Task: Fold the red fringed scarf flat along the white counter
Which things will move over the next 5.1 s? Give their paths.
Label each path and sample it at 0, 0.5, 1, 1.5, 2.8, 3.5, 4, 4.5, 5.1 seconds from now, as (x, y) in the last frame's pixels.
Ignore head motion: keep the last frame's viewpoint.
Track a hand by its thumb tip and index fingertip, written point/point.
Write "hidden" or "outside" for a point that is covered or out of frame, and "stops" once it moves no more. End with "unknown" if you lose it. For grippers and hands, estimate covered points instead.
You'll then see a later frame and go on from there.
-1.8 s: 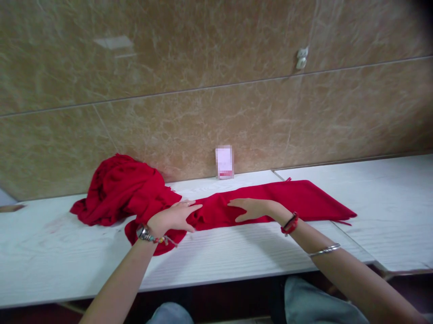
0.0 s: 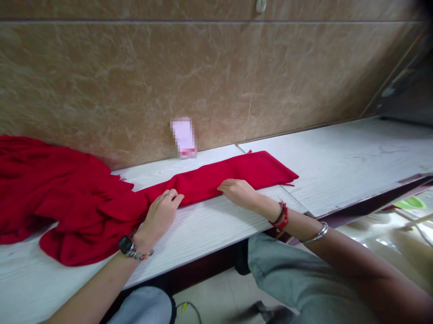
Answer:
red fringed scarf: (157, 194) (157, 195) (153, 196) (154, 198) (141, 211) (133, 216) (127, 213) (146, 210) (160, 203)
left hand: (174, 202)/(182, 198) (176, 202)/(185, 202) (178, 203)/(188, 198) (181, 204)/(189, 200) (75, 205)/(81, 196) (85, 231)/(89, 203) outside (125, 225)/(144, 210) (138, 214)/(158, 209)
right hand: (222, 192)/(219, 193) (225, 189)/(224, 191) (223, 189)/(223, 190) (218, 193)/(213, 189) (165, 203)/(160, 206) (162, 212)/(153, 199) (167, 215)/(159, 195) (184, 217)/(171, 194) (206, 216)/(194, 197)

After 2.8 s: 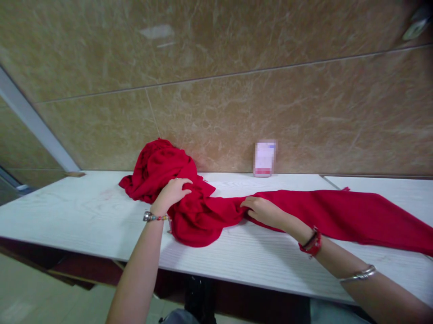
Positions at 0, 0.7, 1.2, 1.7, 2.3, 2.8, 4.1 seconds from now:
red fringed scarf: (227, 210) (219, 211) (217, 207) (232, 210) (244, 209) (229, 205) (255, 214)
left hand: (189, 188)/(192, 183) (187, 208)/(190, 189) (142, 176)/(140, 168) (214, 216)/(228, 209) (225, 211)/(239, 213) (258, 220)/(269, 219) (285, 196)/(281, 195)
right hand: (248, 210)/(240, 212) (245, 218)/(237, 203) (249, 223)/(242, 201) (269, 232)/(255, 204) (296, 243)/(277, 215) (300, 223)/(287, 214) (317, 233)/(289, 224)

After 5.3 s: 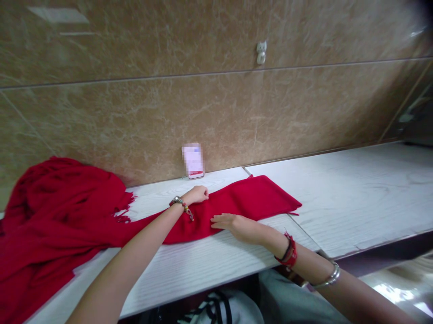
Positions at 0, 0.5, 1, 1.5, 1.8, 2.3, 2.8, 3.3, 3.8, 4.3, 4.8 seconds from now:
red fringed scarf: (183, 227) (180, 224) (183, 226) (174, 223) (167, 225) (165, 228) (161, 229) (161, 232) (159, 227) stops
left hand: (205, 198)/(207, 199) (203, 196)/(205, 194) (206, 194)/(208, 191) (200, 199)/(197, 196) (195, 198)/(195, 195) (191, 198)/(186, 201) (184, 204)/(183, 202) (180, 206)/(184, 207) (177, 197)/(179, 199) (172, 199)/(174, 200) (167, 210)/(168, 209)
right hand: (230, 227)/(210, 228) (230, 226)/(210, 229) (229, 226)/(210, 229) (229, 225)/(210, 229) (232, 226)/(209, 229) (223, 228)/(209, 230) (205, 234)/(195, 231) (196, 238)/(187, 234) stops

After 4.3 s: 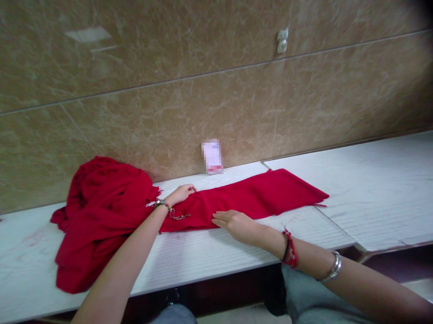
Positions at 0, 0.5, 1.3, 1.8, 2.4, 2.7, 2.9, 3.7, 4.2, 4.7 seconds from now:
left hand: (194, 191)/(196, 193) (191, 201)/(191, 201) (190, 196)/(190, 194) (193, 235)/(198, 225) (182, 230)/(189, 231) (180, 234)/(193, 231) (175, 227)/(185, 227) (175, 233)/(187, 226) (171, 231)/(188, 221) (165, 223)/(172, 221)

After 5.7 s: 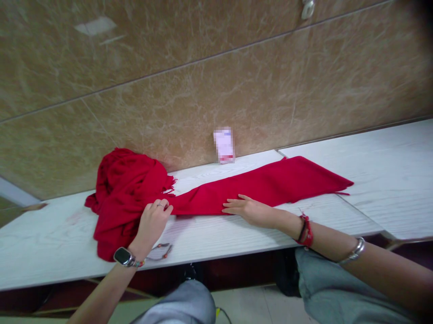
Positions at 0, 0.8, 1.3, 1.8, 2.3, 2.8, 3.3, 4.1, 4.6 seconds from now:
red fringed scarf: (193, 202) (196, 204) (188, 200) (194, 197) (192, 198) (193, 199) (192, 198) (197, 194) (197, 195)
left hand: (166, 211)/(171, 209) (185, 199)/(192, 193) (233, 196)/(230, 184) (243, 184)/(237, 174) (241, 186)/(234, 175) (238, 186)/(233, 176) (240, 188)/(234, 176) (242, 191)/(241, 180) (238, 189)/(234, 179)
right hand: (240, 212)/(222, 213) (237, 215)/(222, 216) (261, 184)/(256, 172) (271, 180)/(269, 171) (244, 181)/(240, 172) (288, 166)/(283, 161) (256, 183)/(249, 172) (287, 170)/(280, 161) (271, 181)/(264, 173)

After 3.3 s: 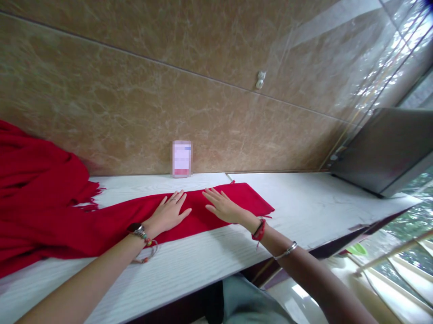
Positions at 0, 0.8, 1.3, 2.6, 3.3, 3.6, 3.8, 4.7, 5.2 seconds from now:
red fringed scarf: (123, 221) (133, 215) (132, 217) (124, 220) (117, 223) (116, 223) (115, 222) (112, 230) (113, 227)
left hand: (190, 210)/(186, 196) (192, 213)/(192, 200) (188, 211)/(185, 198) (178, 209)/(178, 198) (177, 210)/(177, 199) (177, 210)/(177, 199) (175, 210)/(175, 199) (86, 226)/(98, 213) (76, 258)/(89, 243)
right hand: (207, 206)/(203, 193) (234, 196)/(230, 186) (220, 204)/(214, 195) (243, 191)/(240, 187) (203, 216)/(200, 209) (242, 205)/(235, 203) (245, 198)/(240, 197) (140, 253)/(131, 235) (143, 235)/(138, 234)

